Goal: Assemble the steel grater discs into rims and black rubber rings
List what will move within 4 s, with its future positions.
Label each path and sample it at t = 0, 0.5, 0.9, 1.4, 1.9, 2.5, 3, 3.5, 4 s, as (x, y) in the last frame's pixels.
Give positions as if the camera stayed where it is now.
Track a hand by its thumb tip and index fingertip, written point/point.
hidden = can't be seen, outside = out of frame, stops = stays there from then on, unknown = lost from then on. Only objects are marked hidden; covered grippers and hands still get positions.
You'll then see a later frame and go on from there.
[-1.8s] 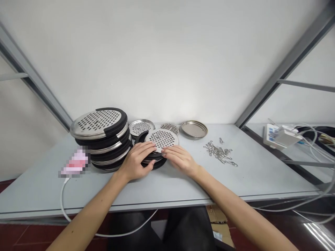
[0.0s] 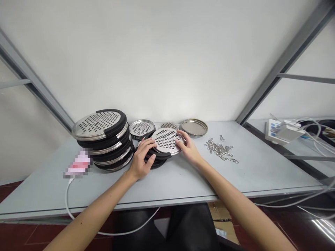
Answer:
perforated steel grater disc with rim: (167, 140) (164, 142) (166, 142) (167, 142) (164, 146) (167, 142) (167, 141) (168, 141) (166, 140)
left hand: (154, 154)/(158, 146) (149, 163)/(142, 145) (154, 162)/(144, 140) (156, 158)/(146, 135) (159, 169)/(144, 138) (163, 162)/(146, 136) (161, 160)/(145, 137) (161, 159)/(147, 137) (160, 158)/(149, 135)

